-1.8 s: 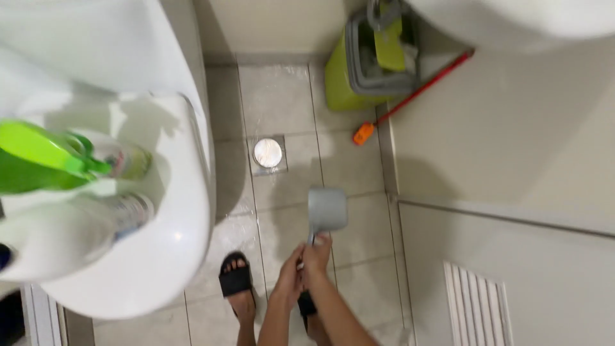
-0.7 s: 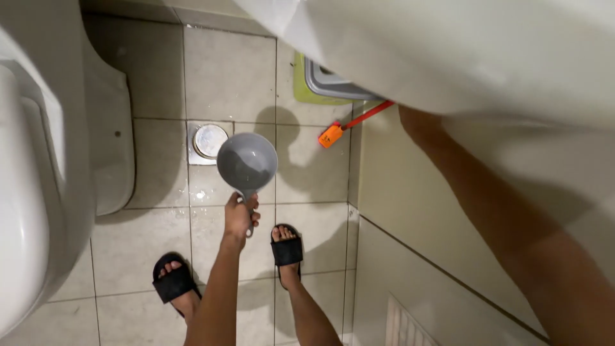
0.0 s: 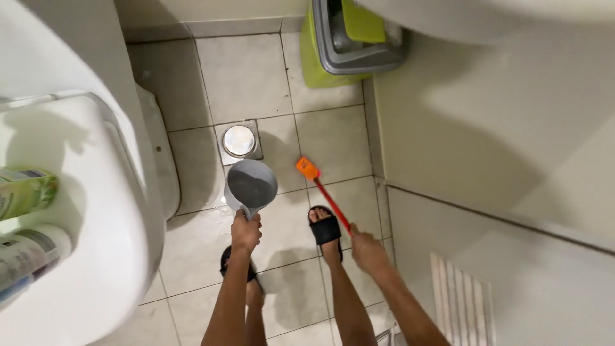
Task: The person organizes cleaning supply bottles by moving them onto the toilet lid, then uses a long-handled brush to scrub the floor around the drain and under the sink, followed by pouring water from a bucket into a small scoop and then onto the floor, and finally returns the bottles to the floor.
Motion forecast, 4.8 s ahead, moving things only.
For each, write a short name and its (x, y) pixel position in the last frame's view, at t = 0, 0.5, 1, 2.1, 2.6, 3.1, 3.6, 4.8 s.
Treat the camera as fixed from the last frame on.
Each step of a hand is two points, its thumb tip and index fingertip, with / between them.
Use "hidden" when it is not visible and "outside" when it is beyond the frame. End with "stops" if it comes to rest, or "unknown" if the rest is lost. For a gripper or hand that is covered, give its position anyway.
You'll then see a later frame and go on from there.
gray plastic water scoop: (251, 187) (247, 180) (246, 186) (253, 188) (246, 194) (251, 191) (285, 195) (291, 198)
orange scrub brush with long red handle: (330, 200) (312, 153) (302, 144) (293, 196) (285, 183) (306, 161) (335, 158) (339, 163)
left hand: (259, 215)/(254, 213) (252, 216)/(246, 212) (252, 217)/(250, 215) (258, 215)/(255, 212) (252, 220)/(248, 217) (257, 225)/(253, 223) (287, 225)/(283, 221) (291, 228)/(289, 227)
right hand: (355, 243)/(353, 229) (325, 193)/(327, 186) (312, 182)/(317, 169) (314, 241)/(315, 219) (303, 215)/(304, 207) (322, 197)/(324, 188) (349, 197)/(353, 192) (344, 207)/(352, 187)

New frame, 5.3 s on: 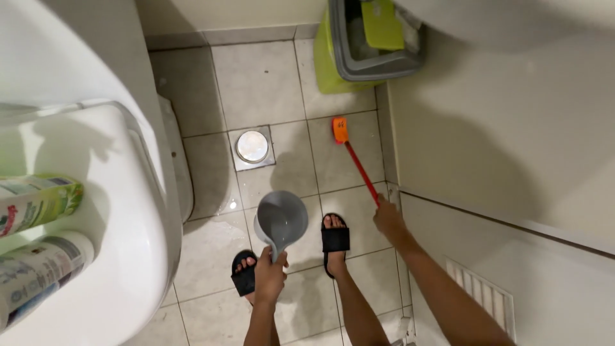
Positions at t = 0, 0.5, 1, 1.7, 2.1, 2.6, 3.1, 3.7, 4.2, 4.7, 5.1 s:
gray plastic water scoop: (281, 220) (294, 219) (295, 227) (298, 210) (294, 219) (284, 230) (278, 232) (279, 227) (278, 222) (260, 237) (262, 241)
orange scrub brush with long red handle: (360, 168) (362, 193) (375, 203) (332, 167) (330, 196) (313, 167) (320, 160) (317, 168) (309, 145) (370, 164) (382, 161)
green trash bin swing lid: (382, 26) (382, 26) (382, 26) (382, 26) (382, 26) (382, 26) (382, 26) (382, 26) (382, 26) (382, 26) (327, 67)
left hand: (284, 254)/(282, 250) (296, 250)/(294, 247) (298, 259)/(296, 255) (300, 251)/(299, 249) (297, 252)/(295, 251) (287, 259)/(288, 260) (283, 263)/(284, 262) (286, 260)/(287, 259) (286, 257)/(285, 252) (272, 269)/(270, 268) (272, 274)/(273, 273)
right hand: (375, 207)/(376, 189) (381, 237)/(382, 216) (388, 249)/(392, 229) (350, 212)/(354, 194) (349, 245)/(351, 217) (329, 216)/(334, 192) (334, 207)/(342, 187) (330, 216)/(337, 190) (330, 191)/(332, 165) (399, 245)/(404, 218) (412, 254)/(422, 233)

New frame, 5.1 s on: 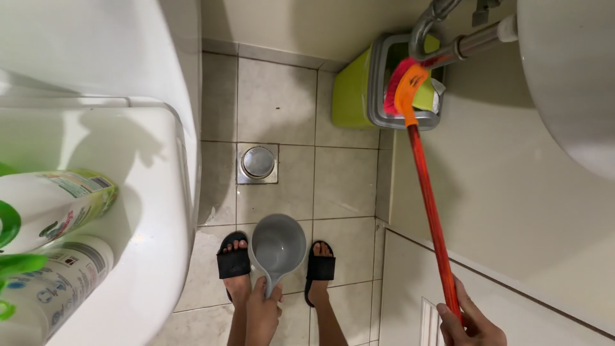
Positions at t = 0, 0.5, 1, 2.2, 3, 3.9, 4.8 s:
gray plastic water scoop: (278, 247) (284, 228) (282, 231) (280, 226) (274, 238) (271, 265) (266, 260)
orange scrub brush with long red handle: (428, 197) (436, 211) (402, 190) (335, 188) (325, 147) (305, 208) (313, 204)
green trash bin swing lid: (423, 85) (419, 102) (410, 106) stops
left hand: (281, 285)/(280, 284) (284, 268)/(284, 266) (284, 271)/(283, 269) (281, 267)/(282, 266) (277, 277)/(277, 274) (275, 310)/(277, 308) (272, 297)/(271, 293)
right hand: (443, 306)/(457, 286) (442, 297)/(450, 277) (416, 266)/(422, 243) (344, 239)/(354, 221) (326, 197)/(338, 181) (315, 269)/(324, 241) (326, 260)/(332, 232)

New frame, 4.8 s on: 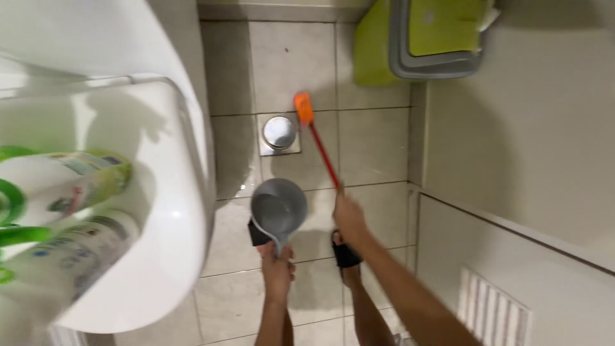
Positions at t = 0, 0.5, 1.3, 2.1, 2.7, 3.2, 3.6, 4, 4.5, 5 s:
gray plastic water scoop: (279, 210) (278, 204) (258, 213) (273, 224) (307, 207) (321, 202) (321, 202) (324, 210) (317, 220) (315, 235)
orange scrub brush with long red handle: (323, 154) (371, 175) (323, 166) (305, 181) (402, 173) (390, 158) (422, 145) (402, 140) (391, 135) (458, 179)
left hand: (288, 244)/(286, 241) (288, 240)/(287, 239) (272, 245)/(273, 246) (279, 261)/(277, 252) (312, 240)/(309, 239) (328, 238)/(326, 243) (328, 238)/(326, 243) (330, 246)/(328, 247) (324, 260)/(323, 259) (326, 273)/(324, 272)
right hand: (339, 208)/(344, 181) (369, 220)/(373, 198) (330, 212)/(330, 193) (325, 229)/(323, 215) (391, 219)/(393, 202) (368, 208)/(380, 188) (396, 184)/(402, 175) (388, 178)/(389, 168) (389, 174)/(391, 162) (482, 179)/(476, 161)

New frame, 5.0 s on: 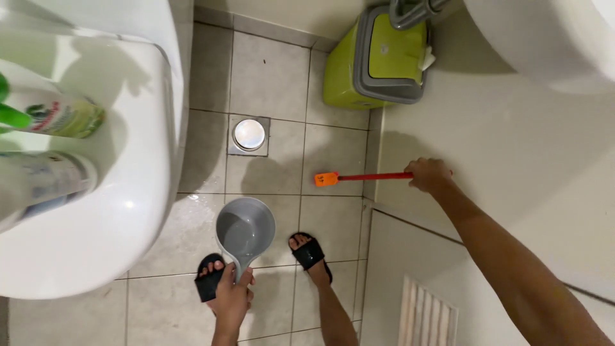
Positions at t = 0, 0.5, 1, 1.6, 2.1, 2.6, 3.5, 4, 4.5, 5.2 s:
gray plastic water scoop: (245, 230) (286, 210) (315, 201) outside outside outside outside outside outside outside
orange scrub brush with long red handle: (377, 177) (423, 129) (437, 115) (290, 152) stops
left hand: (251, 269)/(250, 268) (291, 249)/(290, 246) (320, 238)/(321, 239) outside outside outside outside outside outside outside
right hand: (412, 186)/(409, 171) (465, 140)/(478, 137) (483, 124)/(492, 103) (245, 339)/(238, 337) outside outside outside unknown

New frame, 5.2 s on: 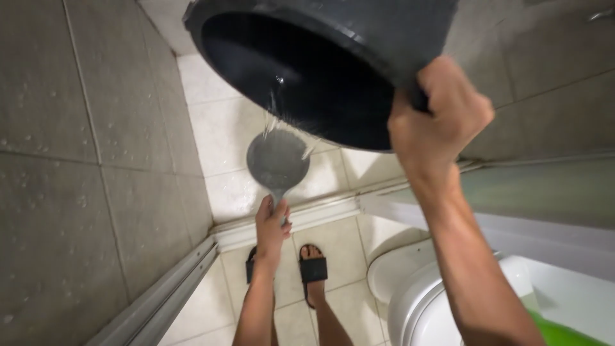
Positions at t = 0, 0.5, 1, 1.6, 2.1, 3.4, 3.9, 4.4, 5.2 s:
gray plastic water scoop: (278, 161) (281, 160) (280, 150) (257, 179) (259, 182) (320, 265) outside outside (441, 341)
black plastic bucket: (322, 60) (325, 21) (323, 39) (349, 114) (326, 117) (330, 162) (330, 162) hidden hidden
left hand: (284, 198)/(285, 196) (287, 197)/(290, 202) (283, 188)/(287, 194) (262, 212)/(265, 215) (265, 209)/(268, 207) (296, 305)/(297, 299) outside outside outside
right hand: (420, 81)/(424, 95) (402, 119)/(409, 129) (410, 100)/(418, 106) (369, 152)/(377, 147) (347, 152)/(351, 141) (340, 265)/(348, 250) outside outside outside

